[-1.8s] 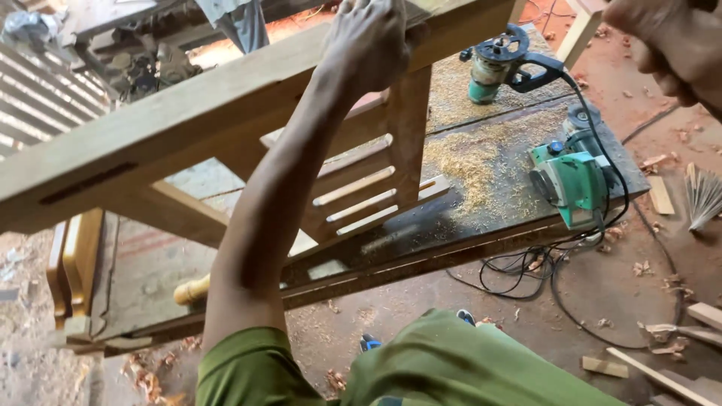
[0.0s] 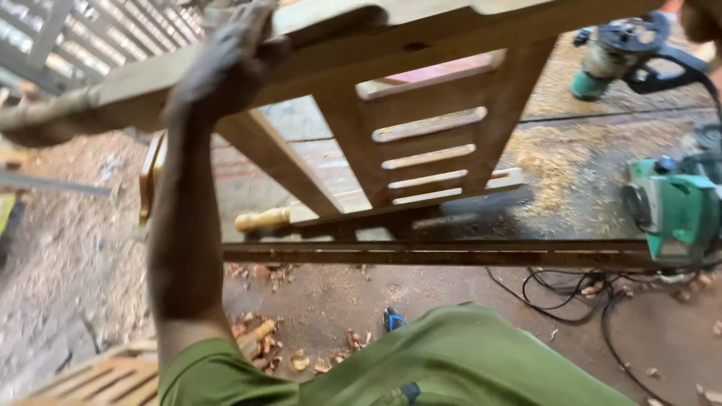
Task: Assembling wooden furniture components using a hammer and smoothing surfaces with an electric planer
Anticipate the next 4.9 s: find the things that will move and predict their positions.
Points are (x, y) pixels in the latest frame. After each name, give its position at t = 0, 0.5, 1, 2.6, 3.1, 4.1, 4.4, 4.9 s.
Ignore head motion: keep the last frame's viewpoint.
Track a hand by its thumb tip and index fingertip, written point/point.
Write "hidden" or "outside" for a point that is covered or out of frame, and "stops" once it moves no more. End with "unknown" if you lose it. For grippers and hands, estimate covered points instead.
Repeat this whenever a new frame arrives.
slatted light wooden frame: (378, 118) (352, 135) (352, 135) (375, 115) (373, 77) (320, 174) (324, 170) (320, 161)
claw hammer: hidden hidden hidden (585, 226) (588, 208) (572, 178) (574, 169) (537, 162)
small wooden block: (243, 16) (317, 83) (364, 125) (543, 226) stops

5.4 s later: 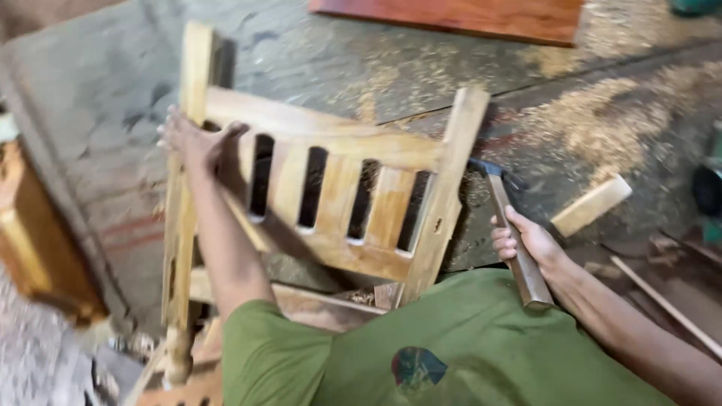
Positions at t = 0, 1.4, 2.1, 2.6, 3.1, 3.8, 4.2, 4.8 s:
slatted light wooden frame: (310, 220) (306, 193) (303, 207) (303, 201) (296, 208) (299, 219) (303, 226) (297, 203)
claw hammer: (508, 226) (536, 61) (525, 42) (530, 53) (574, 89) (639, 144) (653, 197) (653, 197)
reddish shaped wooden panel: (463, 16) (463, 16) (463, 16) (463, 16) (463, 16) (463, 16) (463, 16) outside
left hand: (246, 124)/(168, 109) (329, 146)/(306, 150) (411, 179)/(370, 190) (418, 175)/(384, 189) (419, 170)/(386, 181) (409, 351)/(355, 354) (409, 346)/(372, 350) (430, 318)/(386, 328)
right hand: (511, 206)/(497, 220) (564, 73)/(559, 78) (551, 66)/(561, 63) (556, 62)/(579, 75) unknown

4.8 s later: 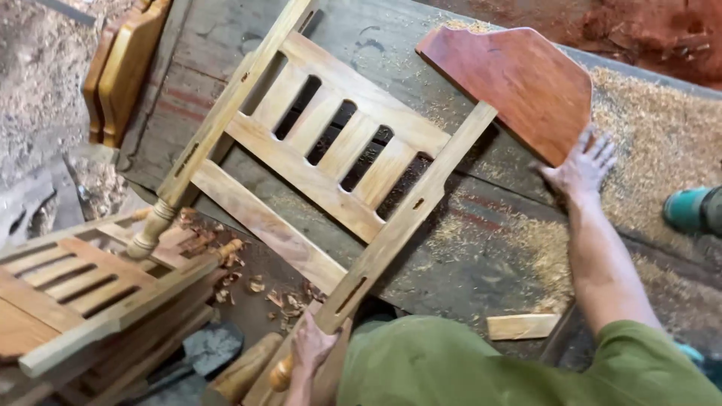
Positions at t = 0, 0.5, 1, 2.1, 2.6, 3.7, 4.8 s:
slatted light wooden frame: (316, 164) (321, 162) (325, 151) (359, 189) (354, 184) (357, 183) (362, 182)
small wooden block: (523, 327) (523, 327) (524, 321) (615, 316) stops
reddish shaped wooden panel: (519, 88) (611, 119) (594, 210) stops
green electric planer: (697, 359) (697, 359) (697, 359) (658, 387) outside (416, 399) (424, 349)
left hand: (347, 324)/(307, 311) (352, 326)/(315, 311) (370, 330)/(341, 305) (424, 367)/(402, 345) (422, 285)/(422, 264) (410, 272)/(411, 240) (424, 192)/(412, 163)
right hand: (524, 167)/(589, 123) (566, 185)/(622, 180) (494, 342)/(499, 307) (658, 405)/outside outside outside/(414, 403) (412, 391)/(404, 377)

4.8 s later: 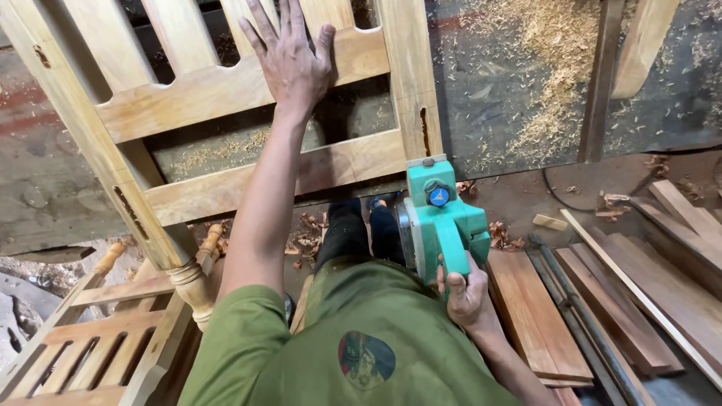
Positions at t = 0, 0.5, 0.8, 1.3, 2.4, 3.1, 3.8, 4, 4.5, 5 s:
slatted light wooden frame: (239, 68) (235, 62) (231, 58) (225, 52) (216, 45) (211, 42) (213, 39) stops
green electric planer: (444, 226) (438, 195) (436, 173) (427, 128) (400, 18) outside outside outside outside outside
left hand: (330, 25)/outside (331, 20)/outside (329, 18)/outside (327, 14)/outside (323, 12)/outside (325, 9)/outside (323, 9)/outside stops
right hand: (455, 276)/(438, 261) (451, 247)/(436, 236) (449, 221)/(434, 214) (438, 173)/(425, 173) (417, 60)/(405, 79) outside outside outside outside outside

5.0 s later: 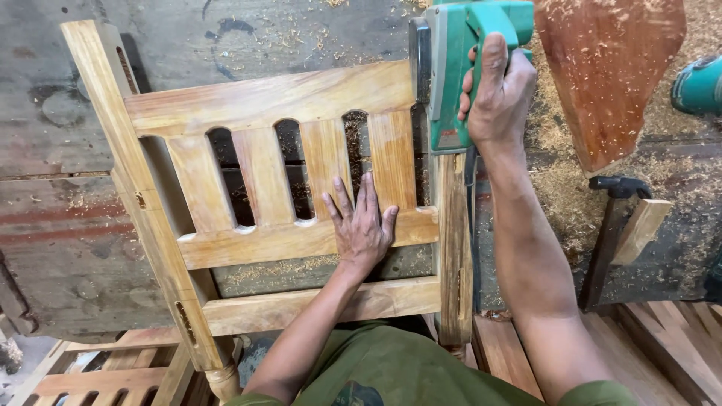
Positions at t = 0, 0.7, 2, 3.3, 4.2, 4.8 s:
slatted light wooden frame: (305, 223) (305, 224) (310, 228) (330, 251) (311, 217) (318, 220)
green electric planer: (474, 56) (454, 36) (528, 389) (476, 399) (472, 366) (479, 339)
left hand: (397, 208)/(367, 174) (396, 208)/(367, 176) (444, 249)/(438, 216) (413, 269)/(400, 239) (362, 187)/(336, 162) (367, 193)/(341, 164)
right hand: (497, 46)/(468, 62) outside/(462, 21) outside/(527, 395) outside outside/(461, 397) (489, 391)/(468, 381)

